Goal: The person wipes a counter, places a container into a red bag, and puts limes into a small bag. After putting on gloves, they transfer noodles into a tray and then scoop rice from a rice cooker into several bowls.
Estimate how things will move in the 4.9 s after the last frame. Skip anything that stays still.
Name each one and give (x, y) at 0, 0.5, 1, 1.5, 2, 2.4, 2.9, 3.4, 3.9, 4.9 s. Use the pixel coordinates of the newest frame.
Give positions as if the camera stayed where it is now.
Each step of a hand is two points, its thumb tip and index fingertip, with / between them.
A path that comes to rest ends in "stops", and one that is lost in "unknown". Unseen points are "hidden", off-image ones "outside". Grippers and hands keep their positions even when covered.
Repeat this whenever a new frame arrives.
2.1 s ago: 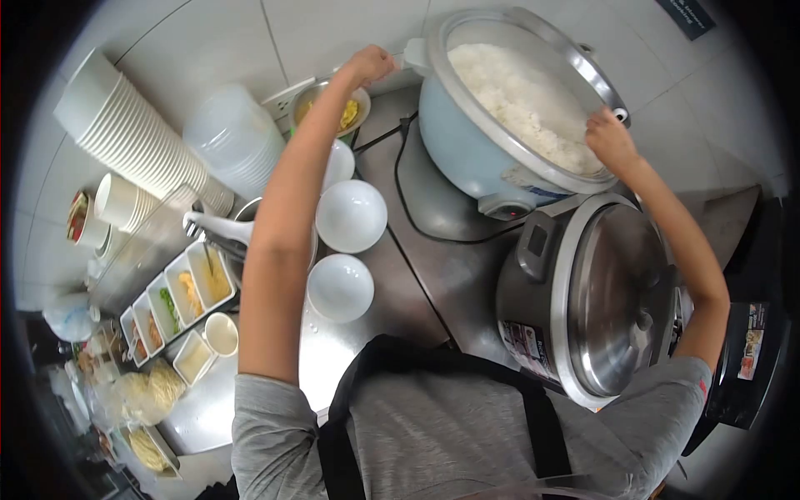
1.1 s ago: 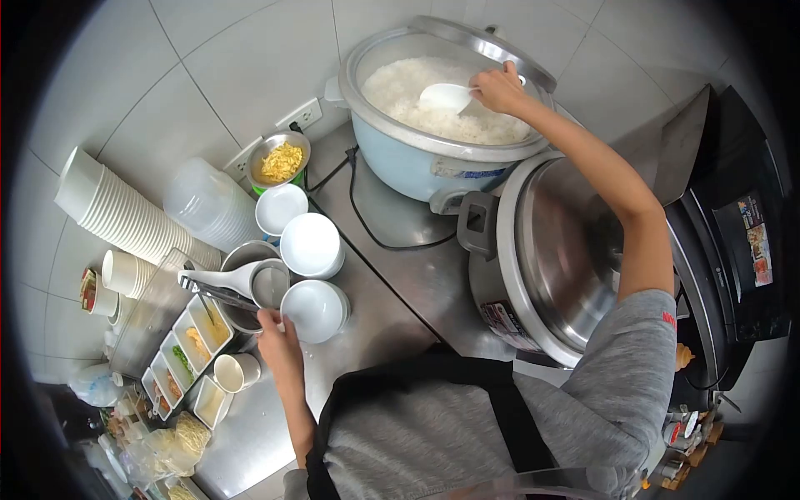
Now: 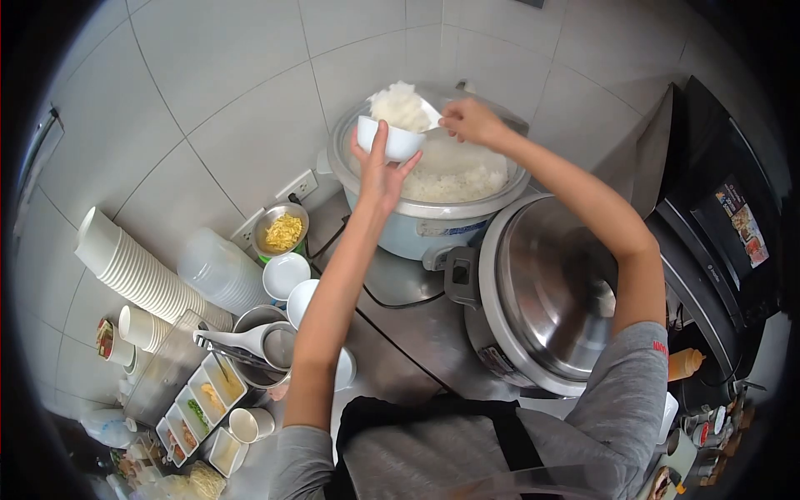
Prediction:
white rice paddle: (422, 115) (403, 88) (391, 169) (428, 149) (399, 110) (399, 117) (426, 183) (414, 116) (390, 117) (404, 117)
small white bowl: (390, 139) (363, 145) (338, 155) (349, 159) (388, 122) (378, 137) (357, 146) (382, 148) (379, 144) (384, 140)
left hand: (381, 123)/(366, 125) (334, 124)/(356, 128) (306, 137)/(336, 139) (329, 135)/(335, 139) (350, 102)/(384, 105) (350, 120)/(372, 118) (327, 128)/(350, 126) (354, 128)/(376, 126) (344, 127)/(372, 121) (347, 134)/(376, 126)
right hand: (442, 122)/(445, 124) (438, 92)/(428, 83) (405, 164)/(407, 167) (438, 145)/(441, 149) (450, 134)/(421, 113) (434, 136)/(418, 119) (438, 176)/(439, 176) (441, 136)/(435, 131) (440, 125)/(412, 113) (436, 143)/(424, 125)

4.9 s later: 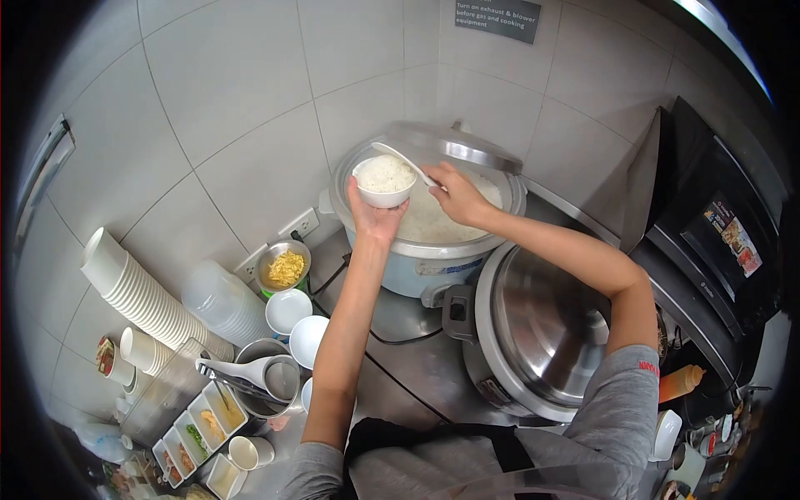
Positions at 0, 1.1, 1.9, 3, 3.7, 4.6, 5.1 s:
white rice paddle: (402, 161) (339, 154) (170, 439) (377, 163) (409, 191) (409, 174) (409, 161)
small white bowl: (384, 182) (298, 214) (228, 473) (310, 456) stops
small white bowl: (308, 396) (308, 396) (308, 396) (308, 396) (325, 403) (319, 249) (395, 175)
left hand: (349, 177)/(377, 169) (253, 229)/(286, 200) (209, 482)/(209, 449) (317, 419)/(299, 411) (307, 418)/(294, 405) (261, 262)/(309, 234) (367, 168)/(384, 166)
right hand: (432, 186)/(422, 169) (367, 189)/(348, 172) (218, 420)/(173, 435) (395, 150)/(389, 148) (434, 183)/(430, 181) (451, 219)/(450, 217) (428, 162)/(433, 165)

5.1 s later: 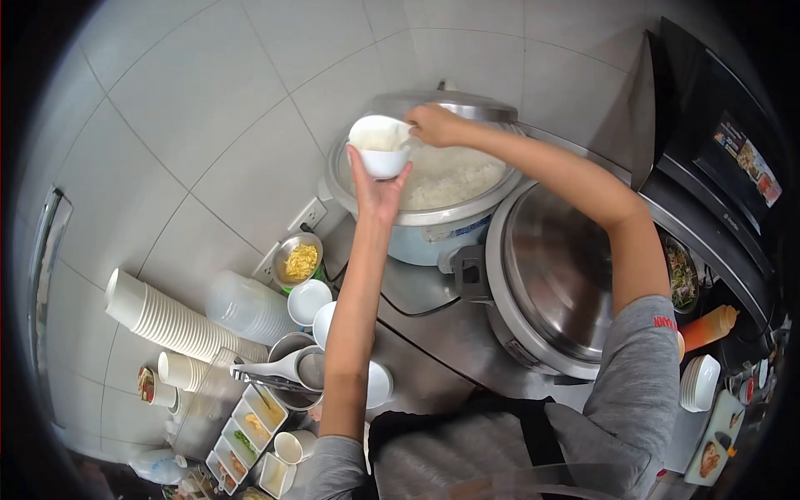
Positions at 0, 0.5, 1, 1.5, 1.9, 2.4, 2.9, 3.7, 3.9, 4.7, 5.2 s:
white rice paddle: (391, 131) (449, 171) (455, 177) (401, 140) (427, 171) (442, 191) (396, 127) (392, 141) (392, 125) (428, 161) (362, 122)
small white bowl: (380, 149) (365, 165) (369, 174) (389, 160) (371, 165) (357, 167) (379, 163) (368, 162) (360, 170) (355, 174) (358, 168)
left hand: (347, 148)/(367, 142) (328, 156)/(360, 149) (348, 157)/(356, 157) (351, 148)/(381, 143) (329, 157)/(363, 149) (319, 164)/(350, 153) (351, 152)/(371, 144) (334, 158)/(357, 145) (329, 164)/(352, 152) (325, 175)/(346, 161) (328, 168)/(350, 154)
right hand: (411, 128)/(417, 130) (462, 162)/(463, 164) (464, 166)/(473, 167) (442, 150)/(426, 138) (444, 163)/(443, 161) (453, 189)/(458, 189) (430, 144)/(421, 139) (423, 145)/(398, 134) (426, 143)/(412, 136) (446, 160)/(451, 165) (409, 133)/(382, 124)

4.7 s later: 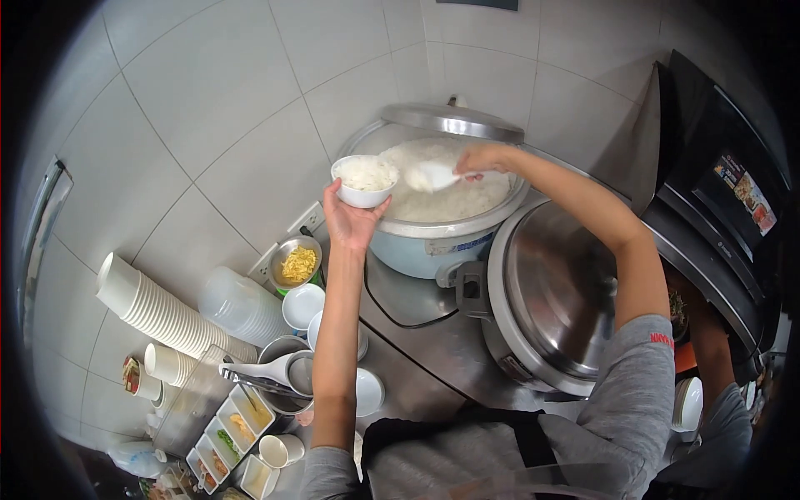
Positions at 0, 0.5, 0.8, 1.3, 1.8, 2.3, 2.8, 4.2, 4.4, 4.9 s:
white rice paddle: (436, 175) (378, 130) (382, 146) (396, 151) (317, 189) (293, 178) (384, 180) (474, 188) (469, 194) (463, 198)
small white bowl: (365, 181) (365, 177) (358, 179) (352, 182) (302, 225) (258, 462) (316, 478) (313, 454) stops
small white bowl: (368, 391) (368, 391) (368, 391) (368, 391) (368, 391) (368, 391) (368, 391) (359, 390) (358, 390) (318, 352)
left hand: (336, 179)/(357, 168) (341, 173)/(361, 161) (325, 177)/(352, 162) (324, 187)/(347, 171) (281, 230)/(301, 196) (248, 453)/(264, 426) (298, 492)/(309, 477) (339, 394)/(332, 389) (338, 390)/(333, 386) (310, 359)/(302, 349)
right hand: (455, 176)/(459, 180) (423, 146)/(398, 134) (423, 156)/(397, 143) (411, 171)/(402, 165) (380, 196)/(344, 178) (338, 196)/(308, 175) (400, 163)/(398, 164) (483, 174)/(483, 171) (482, 186)/(479, 181) (478, 193)/(474, 187)

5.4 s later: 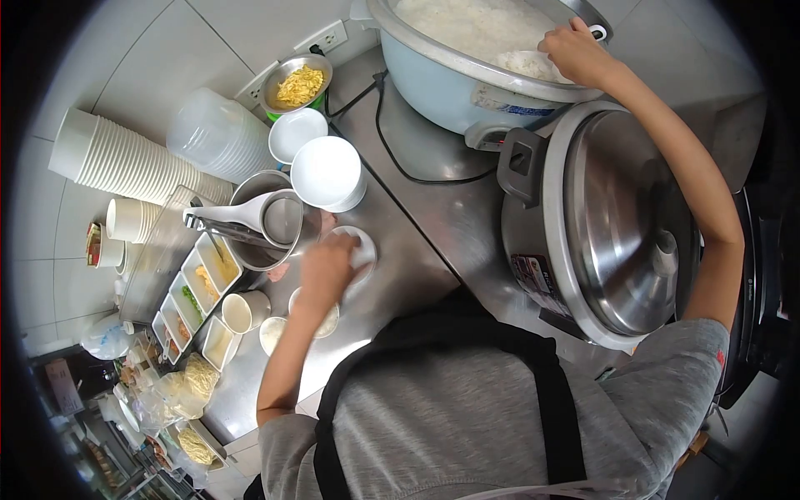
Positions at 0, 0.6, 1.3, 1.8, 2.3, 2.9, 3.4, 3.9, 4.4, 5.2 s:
white rice paddle: (530, 62) (533, 60) (533, 61) (532, 55) (531, 51) outside outside outside (489, 36) outside
small white bowl: (351, 254) (319, 205) (301, 157) (297, 138) (327, 25) outside outside outside outside outside
small white bowl: (355, 266) (349, 212) (305, 144) stops
left hand: (359, 255)/(346, 240) (333, 255)/(327, 236) (320, 182)/(305, 173) (267, 146)/(257, 124) (272, 36)/(325, 15) outside outside outside outside outside
right hand: (557, 56)/(552, 55) (558, 55)/(554, 57) (562, 53)/(557, 55) (556, 60)/(557, 56) (556, 53)/(558, 60) outside outside outside (510, 36)/(509, 37) outside

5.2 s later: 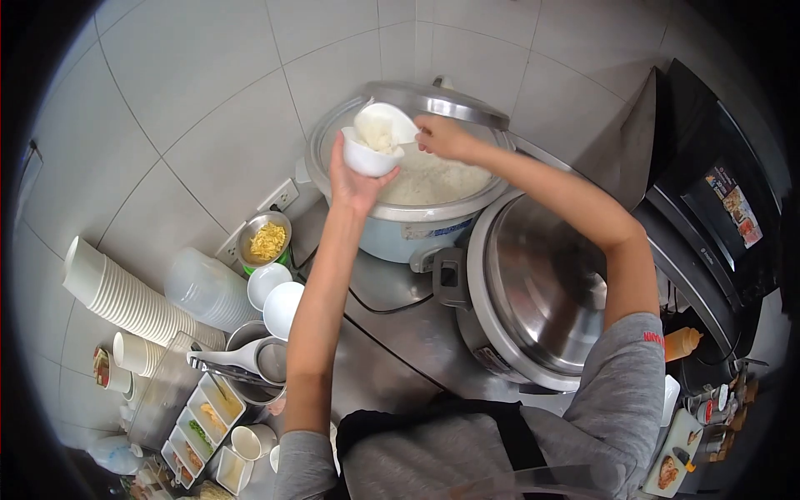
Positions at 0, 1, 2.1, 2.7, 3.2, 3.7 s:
white rice paddle: (392, 125) (432, 191) (371, 118) (360, 159) (405, 191) (383, 121)
small white bowl: (371, 152) (352, 149) (352, 147) (319, 137) (325, 149) (356, 150)
left hand: (337, 131)/(365, 131) (313, 136)/(347, 131) (318, 134)/(347, 127) (278, 128)/(315, 123) (286, 133)/(321, 130) (322, 127)/(350, 129)
right hand: (417, 134)/(417, 135) (440, 186)/(452, 190) (404, 126)/(385, 113) (364, 157)/(367, 157) (414, 189)/(421, 190) (410, 145)/(402, 131)

